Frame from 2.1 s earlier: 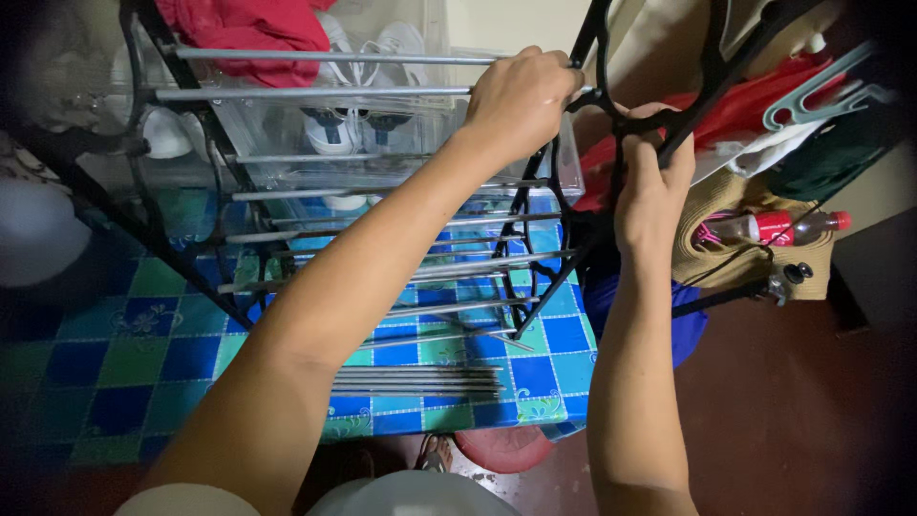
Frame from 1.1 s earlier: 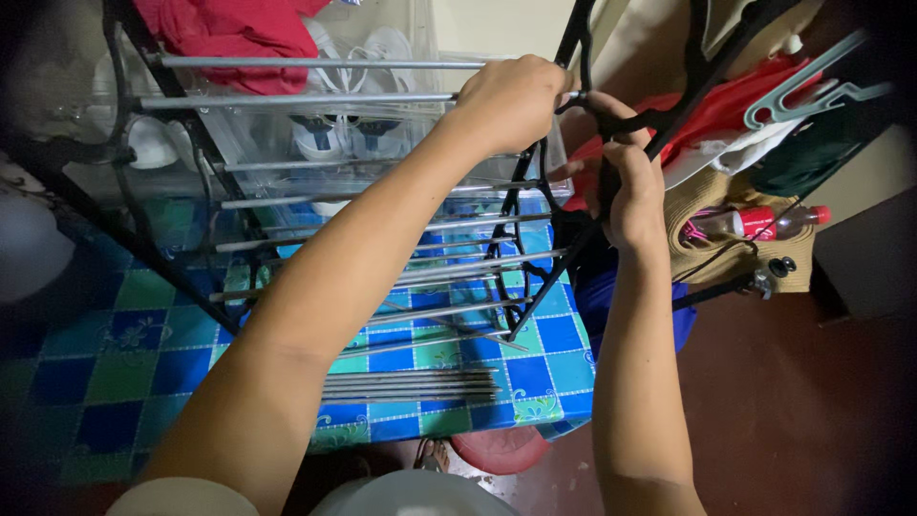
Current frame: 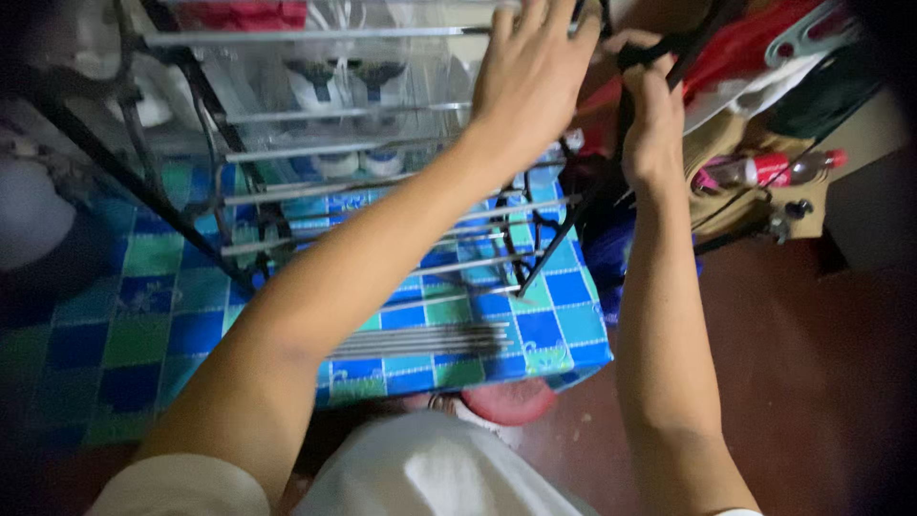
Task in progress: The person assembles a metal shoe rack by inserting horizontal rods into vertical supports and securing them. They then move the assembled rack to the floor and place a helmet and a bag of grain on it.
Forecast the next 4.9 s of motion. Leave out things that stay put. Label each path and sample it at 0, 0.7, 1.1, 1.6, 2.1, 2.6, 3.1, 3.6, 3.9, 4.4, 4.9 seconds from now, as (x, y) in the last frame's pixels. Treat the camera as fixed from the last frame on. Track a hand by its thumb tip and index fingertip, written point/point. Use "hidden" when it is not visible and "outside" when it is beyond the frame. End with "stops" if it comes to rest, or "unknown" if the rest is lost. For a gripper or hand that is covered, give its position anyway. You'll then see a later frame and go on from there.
black-sided metal shoe rack: (394, 143) (391, 175) (403, 155) (385, 147) (390, 151) (390, 154) (404, 151) stops
silver metal rod: (452, 274) (433, 276) (458, 297) (521, 339) (510, 287) (388, 113) (376, 89) (375, 105) stops
left hand: (573, 54)/(582, 25) (514, 317)/(514, 305) (516, 327)/(516, 324) (562, 388)/(582, 377) (643, 392)/(634, 392) (561, 69)/(559, 67) (584, 67)/(577, 69) (571, 96)/(576, 93) (583, 93)/(581, 102) (585, 94)/(577, 101) (615, 82)/(582, 96)
right hand: (636, 72)/(612, 52) (638, 51)/(622, 35) (645, 69)/(620, 40) (627, 61)/(612, 26) (709, 128)/(698, 30) (640, 83)/(654, 23) (636, 103)/(619, 73) (640, 113)/(627, 80) (644, 123)/(629, 89) (642, 114)/(626, 91) (642, 99)/(621, 106)

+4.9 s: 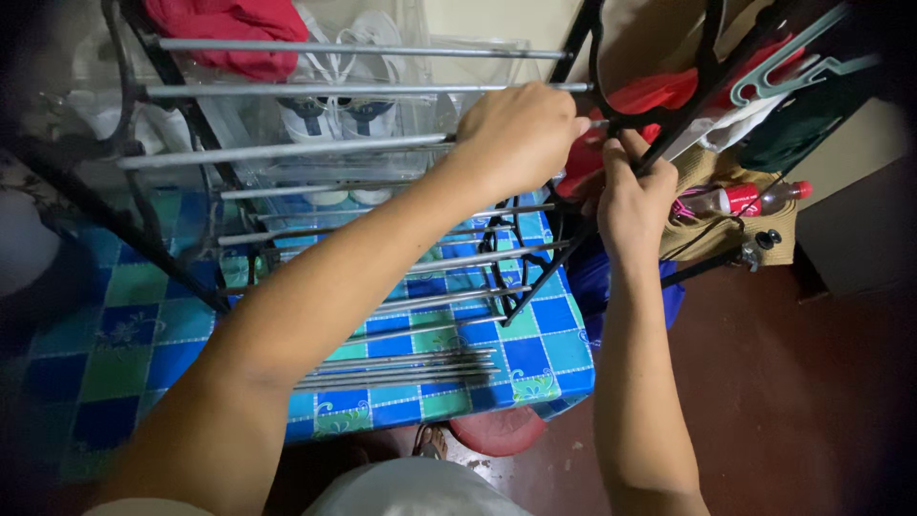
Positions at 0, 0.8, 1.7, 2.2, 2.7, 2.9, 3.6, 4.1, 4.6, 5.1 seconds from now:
silver metal rod: (362, 143) (366, 147) (400, 118) (394, 124) (396, 126) (396, 125) (405, 127) (406, 129) (412, 129) (414, 126)
left hand: (586, 126)/(556, 138) (565, 138)/(562, 127) (115, 151)/(125, 143) (109, 141)/(143, 160) (114, 149)/(148, 160) (122, 147)/(154, 156) (124, 144)/(161, 159) (128, 148)/(161, 159) (129, 149)/(162, 160) (150, 149)/(166, 151)
right hand: (612, 141)/(593, 147) (598, 149)/(599, 160) (191, 162)/(152, 119) (177, 155)/(148, 134) (176, 153)/(151, 130) (173, 148)/(155, 126) (182, 151)/(161, 125) (184, 153)/(163, 127) (187, 153)/(163, 127) (189, 146)/(169, 125)

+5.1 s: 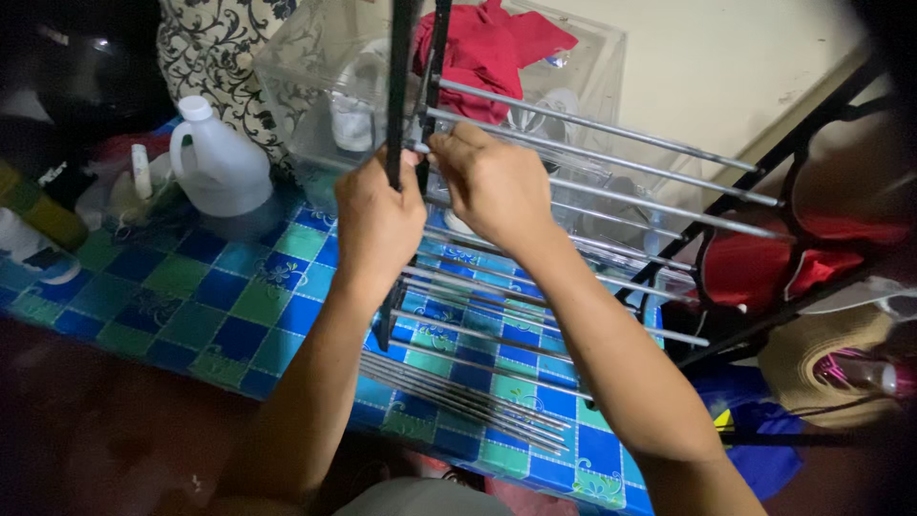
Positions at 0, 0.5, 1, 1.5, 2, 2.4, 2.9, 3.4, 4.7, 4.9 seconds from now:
silver metal rod: hidden hidden hidden (453, 386) (466, 366) (511, 293) (551, 275) (530, 257) (552, 226) (559, 223)
left hand: (410, 152)/(414, 156) (412, 147)/(413, 150) (412, 234)/(374, 210) (461, 386)/(463, 385) (482, 378)/(509, 368) (547, 299)/(566, 278) (628, 273)/(634, 255) (654, 258)/(657, 247) (749, 285)/(717, 288) (749, 288)/(720, 289)
right hand: (436, 158)/(429, 140) (432, 152)/(433, 140) (625, 210)/(669, 170) (817, 286)/(906, 285) (797, 279)/(799, 281) (787, 288)/(789, 289) (781, 282)/(784, 282) (813, 282)/(842, 269) (823, 306)/(791, 308) (823, 309)/(795, 314)

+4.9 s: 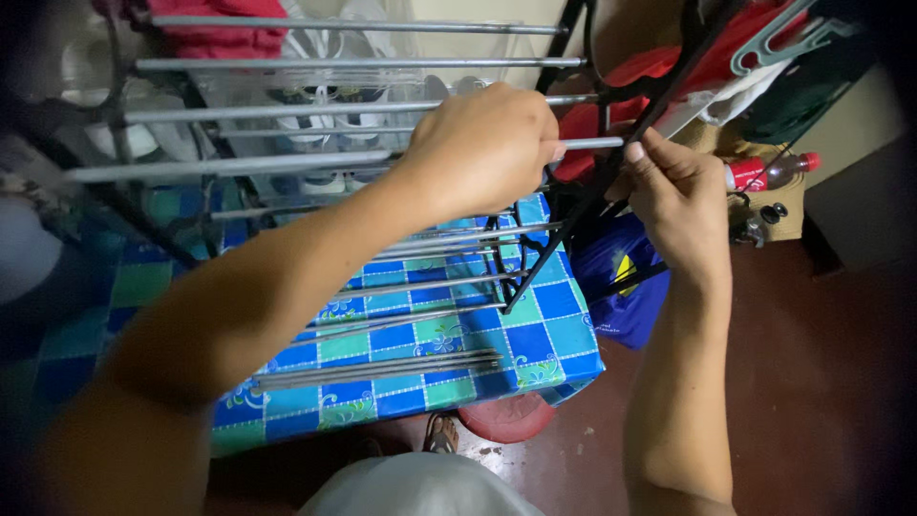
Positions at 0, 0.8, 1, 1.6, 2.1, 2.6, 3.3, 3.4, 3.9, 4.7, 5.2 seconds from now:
black-sided metal shoe rack: (380, 158) (350, 173) (350, 173) (330, 193) (330, 197) (343, 188) (338, 185) (343, 185) (350, 181) (373, 190) (375, 183)
silver metal rod: (351, 159) (342, 144) (366, 143) (378, 141) (389, 153) (400, 150) (401, 149) (404, 149) (402, 156) (401, 151) (394, 155)
left hand: (556, 154)/(535, 166) (441, 144)/(455, 113) (325, 156)/(333, 146) (85, 164)/(46, 140) (63, 180)/(53, 147) (83, 180)/(89, 145) (87, 177)/(79, 131) (92, 179)/(81, 132) (78, 177)/(72, 138) (123, 195)/(93, 152) (126, 185)/(77, 137)
right hand: (630, 146)/(612, 160) (501, 174)/(560, 94) (339, 178)/(326, 85) (83, 175)/(55, 146) (112, 187)/(65, 167) (125, 177)/(88, 160) (115, 181)/(101, 158) (116, 182)/(109, 161) (115, 185)/(104, 162) (160, 184)/(179, 168) (143, 176)/(161, 161)

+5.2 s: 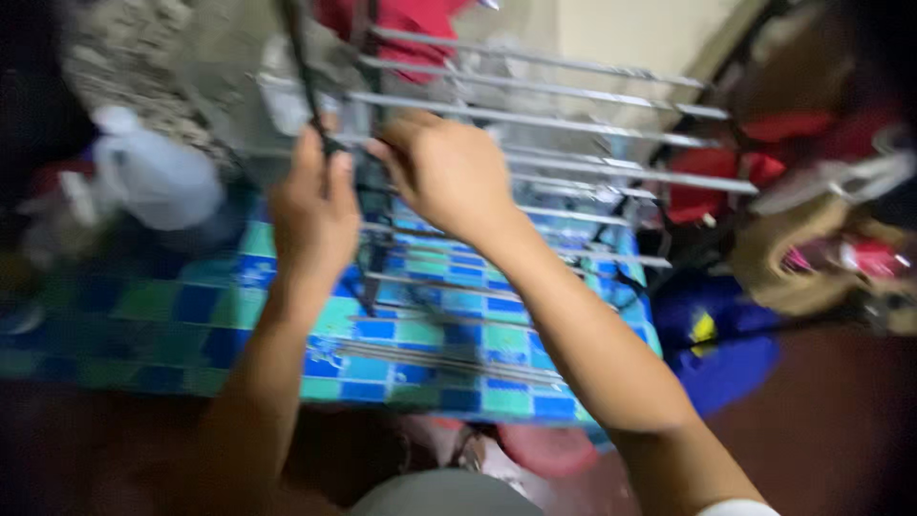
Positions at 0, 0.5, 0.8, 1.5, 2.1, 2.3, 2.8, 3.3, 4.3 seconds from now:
black-sided metal shoe rack: (516, 186) (516, 170) (516, 170) (516, 170) (520, 148) (522, 146) (526, 149) (525, 140) (524, 154)
silver metal rod: (542, 165) (555, 150) stops
silver metal rod: hidden (453, 356) (450, 354) (438, 328) (568, 26) (569, 21) (562, 26) outside outside
left hand: (346, 150)/(326, 109) (445, 338)/(454, 330) (437, 342)/(448, 318) (469, 333)/(475, 322) (659, 34)/(704, 1) (660, 36)/(706, 9) (703, 43)/(730, 27) (916, 31)/(858, 46) (894, 58)/(885, 35)
right hand: (369, 144)/(379, 136) (739, 255)/(746, 227) (785, 342)/(811, 336) (815, 235)/(874, 220) outside (916, 41)/outside outside outside outside

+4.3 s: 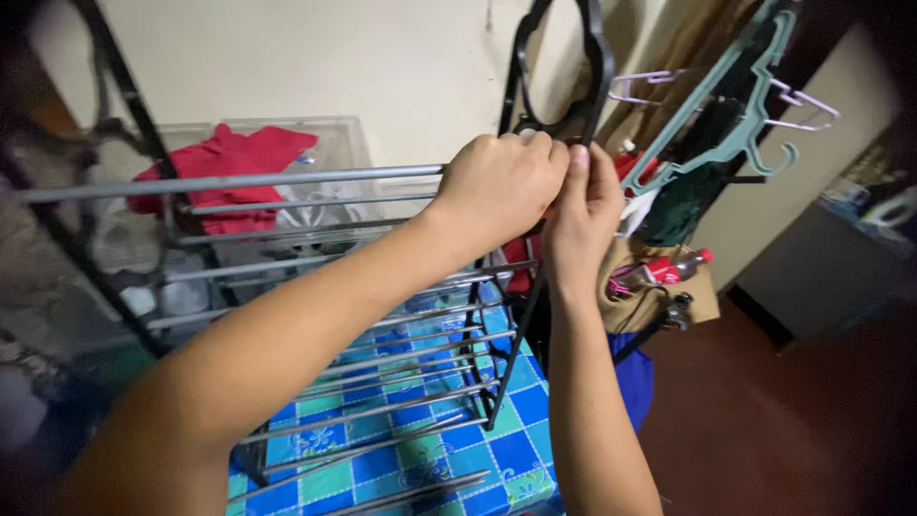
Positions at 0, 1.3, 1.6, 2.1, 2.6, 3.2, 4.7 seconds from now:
black-sided metal shoe rack: (355, 287) (376, 293) (374, 291) (379, 294) (378, 294) (374, 290) (400, 262)
silver metal rod: (294, 179) (340, 181) (345, 181) (347, 180) (351, 181) (352, 179) (413, 138)
left hand: (552, 178)/(542, 166) (37, 219)/outside (37, 231)/(0, 132) (36, 230)/outside (36, 238)/outside (37, 242)/outside outside
right hand: (580, 153)/(569, 142) (56, 211)/(24, 189) (56, 216)/(34, 196) (47, 218)/(33, 199) (48, 222)/(40, 200) (46, 213)/(71, 202) (249, 148)/(290, 95)

